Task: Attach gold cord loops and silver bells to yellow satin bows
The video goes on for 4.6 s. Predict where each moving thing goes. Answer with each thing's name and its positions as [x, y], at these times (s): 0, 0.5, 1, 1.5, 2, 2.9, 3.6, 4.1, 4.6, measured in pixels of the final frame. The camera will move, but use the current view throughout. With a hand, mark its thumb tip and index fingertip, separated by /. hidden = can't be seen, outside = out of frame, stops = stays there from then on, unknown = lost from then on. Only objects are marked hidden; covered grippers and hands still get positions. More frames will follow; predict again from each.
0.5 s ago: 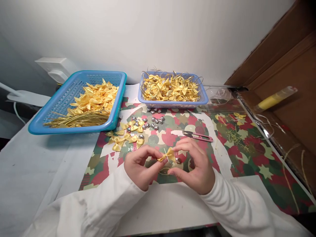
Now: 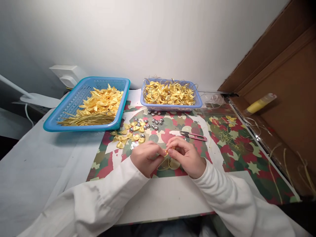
yellow satin bow with silver bell: [166, 153] [165, 149] [164, 153] [162, 152] [167, 154] [167, 160] [165, 159] stops
sewing needle with yellow thread: [202, 129] outside hidden hidden hidden [226, 94] [211, 93] [207, 82] [213, 76]
left hand: [164, 153]/[165, 158] [162, 149]/[160, 151] [167, 154]/[166, 150] [168, 154]/[165, 155] [166, 150]/[166, 154] [165, 164]/[166, 160] [168, 167]/[166, 158] [169, 167]/[167, 155] [169, 168]/[168, 155]
right hand: [168, 149]/[166, 151] [287, 82]/[300, 92] [168, 157]/[167, 152] [167, 153]/[163, 152] [168, 152]/[166, 149] [221, 102]/[225, 105] [205, 101]/[208, 104] [206, 89]/[210, 93] [212, 79]/[217, 86]

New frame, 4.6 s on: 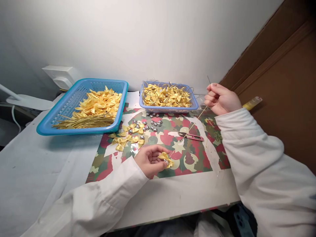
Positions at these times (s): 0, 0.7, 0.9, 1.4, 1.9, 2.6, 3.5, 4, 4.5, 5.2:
yellow satin bow with silver bell: [166, 159] [166, 161] [167, 162] [169, 159] [171, 164] [173, 164] [170, 164] stops
sewing needle with yellow thread: [209, 80] [205, 87] [204, 86] [196, 88] [184, 84] [169, 87] hidden hidden hidden hidden
gold cord loop: hidden hidden hidden hidden hidden hidden hidden hidden [145, 127] [157, 140]
left hand: [170, 168]/[168, 155] [170, 168]/[165, 160] [170, 169]/[166, 160] [162, 160]/[167, 161] [166, 167]/[167, 172] [171, 163]/[167, 158] [93, 119]/[93, 118] [86, 105]/[79, 106] [143, 131]/[137, 138] [161, 138]/[154, 139]
right hand: [207, 83]/[213, 89] [202, 88]/[208, 94] [203, 88]/[209, 94] [196, 90]/[198, 93] [185, 86]/[187, 88] [166, 90]/[167, 91] [172, 106]/[170, 106] [168, 109]/[168, 108] [169, 121]/[169, 134] [168, 144]/[167, 146]

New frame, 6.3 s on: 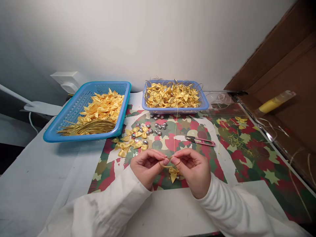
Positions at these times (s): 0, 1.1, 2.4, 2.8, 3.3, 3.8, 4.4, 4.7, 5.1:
yellow satin bow with silver bell: [174, 172] [174, 172] [174, 172] [178, 170] [176, 166] [173, 160] stops
gold cord loop: [169, 163] [173, 167] [174, 164] [179, 170] [179, 171] [178, 169] [175, 171] stops
left hand: [167, 160]/[163, 161] [169, 164]/[169, 162] [170, 166]/[169, 162] [174, 173]/[171, 169] [174, 169]/[170, 166] [178, 165]/[172, 160] [174, 165]/[171, 163] [173, 162]/[171, 163] [172, 163]/[170, 164]
right hand: [172, 158]/[175, 159] [175, 160]/[172, 165] [177, 157]/[175, 162] [182, 162]/[183, 168] [181, 164]/[180, 170] [180, 161]/[179, 166] [179, 161]/[177, 165] stops

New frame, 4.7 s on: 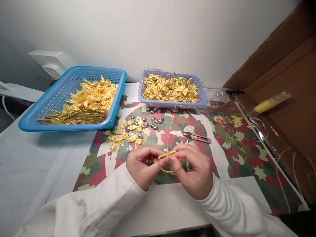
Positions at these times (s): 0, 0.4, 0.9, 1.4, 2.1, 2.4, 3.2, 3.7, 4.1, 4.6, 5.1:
yellow satin bow with silver bell: [167, 154] [167, 155] [164, 152] [165, 159] [159, 148] [159, 149] [158, 152] [142, 135] [156, 186] [167, 210] [151, 148]
sewing needle with yellow thread: hidden hidden hidden hidden [195, 161] [286, 122] hidden hidden hidden hidden [164, 153]
gold cord loop: [169, 165] [169, 166] [167, 161] [165, 161] [159, 149] [157, 149] [156, 151] [133, 131] [141, 181] [152, 208] [143, 144]
left hand: [169, 158]/[166, 158] [167, 158]/[165, 160] [165, 155]/[162, 160] [162, 159]/[165, 165] [161, 149]/[156, 152] [159, 151]/[156, 154] [159, 155]/[155, 156] [145, 135]/[137, 136] [151, 193]/[145, 174] [167, 219]/[153, 192] [152, 147]/[143, 151]
right hand: [175, 157]/[172, 162] [174, 157]/[172, 161] [169, 164]/[173, 173] [170, 156]/[168, 162] [222, 161]/[219, 173] [309, 142]/[300, 154] unknown

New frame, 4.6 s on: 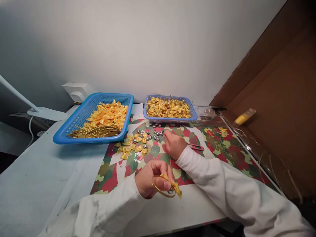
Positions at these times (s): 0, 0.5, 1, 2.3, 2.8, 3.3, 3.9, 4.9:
yellow satin bow with silver bell: [173, 187] [157, 153] [159, 153] [160, 153] [160, 155] stops
gold cord loop: [163, 186] [151, 150] [152, 150] [153, 151] stops
left hand: [174, 186]/[162, 181] [158, 151]/[151, 156] [160, 153]/[152, 156] [161, 153]/[154, 156] [162, 155]/[156, 158] [162, 157]/[156, 158] [164, 157]/[159, 157] [166, 155]/[159, 156]
right hand: [164, 138]/[163, 139] [173, 157]/[171, 159] [176, 157]/[170, 158] [177, 158]/[171, 159] [176, 158]/[171, 159] [176, 158]/[171, 160] [179, 156]/[173, 158] [173, 157]/[171, 159]

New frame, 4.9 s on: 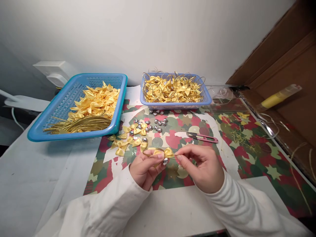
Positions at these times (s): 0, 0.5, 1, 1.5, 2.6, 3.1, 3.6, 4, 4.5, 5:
yellow satin bow with silver bell: [165, 154] [165, 154] [166, 153] [164, 153] [161, 149] [161, 147] [162, 147] [163, 151] [166, 152] [168, 154]
sewing needle with yellow thread: [172, 155] [172, 156] [172, 155] [170, 156] hidden hidden hidden hidden [174, 164] [172, 161]
gold cord loop: [154, 153] [153, 155] [154, 155] [156, 152] [158, 149] [157, 147] [156, 147] [157, 143] [159, 144] [161, 145]
left hand: [169, 155]/[159, 156] [168, 155]/[162, 156] [168, 154]/[163, 156] [166, 152]/[159, 155] [164, 149]/[160, 152] [165, 147]/[157, 149] [166, 147]/[158, 150] [167, 150]/[161, 148] [169, 156]/[163, 155] [167, 156]/[164, 159]
right hand: [179, 156]/[176, 159] [173, 157]/[174, 158] [173, 158]/[175, 157] [171, 159]/[173, 161] [206, 170]/[191, 171] unknown

